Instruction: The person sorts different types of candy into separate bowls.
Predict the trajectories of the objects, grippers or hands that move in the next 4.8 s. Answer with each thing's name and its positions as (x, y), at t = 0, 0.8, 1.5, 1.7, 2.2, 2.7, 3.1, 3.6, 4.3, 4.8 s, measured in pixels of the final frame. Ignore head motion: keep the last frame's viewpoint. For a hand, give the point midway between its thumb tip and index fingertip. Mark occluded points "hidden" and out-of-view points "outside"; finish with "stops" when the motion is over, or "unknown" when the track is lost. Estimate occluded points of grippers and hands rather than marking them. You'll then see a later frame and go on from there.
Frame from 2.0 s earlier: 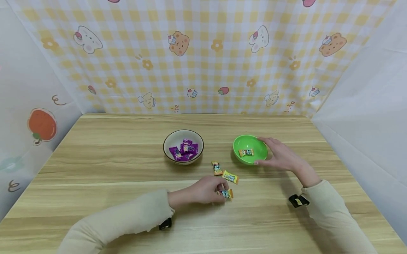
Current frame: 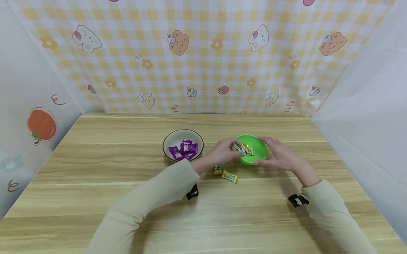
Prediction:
yellow-orange wrapped candy: (243, 148) (248, 157) stops
yellow wrapped candy: (230, 176) (230, 176) (230, 176) (230, 176) (232, 177) (231, 178) (232, 178) (231, 177) (234, 164) (238, 154)
left hand: (242, 152) (245, 145) (230, 168) (232, 173) (232, 177) (230, 181) (231, 181) (230, 182) (234, 166) (239, 154)

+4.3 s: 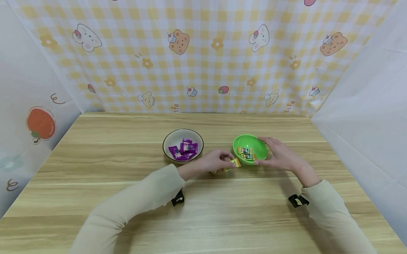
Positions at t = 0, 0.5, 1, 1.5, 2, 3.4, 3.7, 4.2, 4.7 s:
yellow wrapped candy: (234, 164) (238, 154) (245, 146) (250, 151) stops
left hand: (234, 166) (239, 154) (246, 146) (249, 145) (237, 151) (217, 169) (218, 169) (219, 172) (222, 172)

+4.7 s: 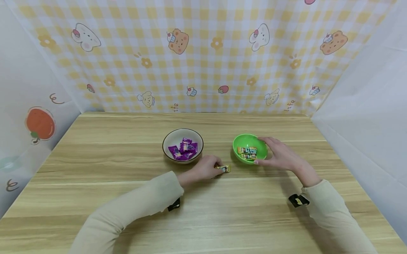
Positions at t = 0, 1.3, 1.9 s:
orange and brown wrapped candy: (223, 169) (238, 155) (244, 147)
left hand: (222, 172) (235, 159) (243, 149)

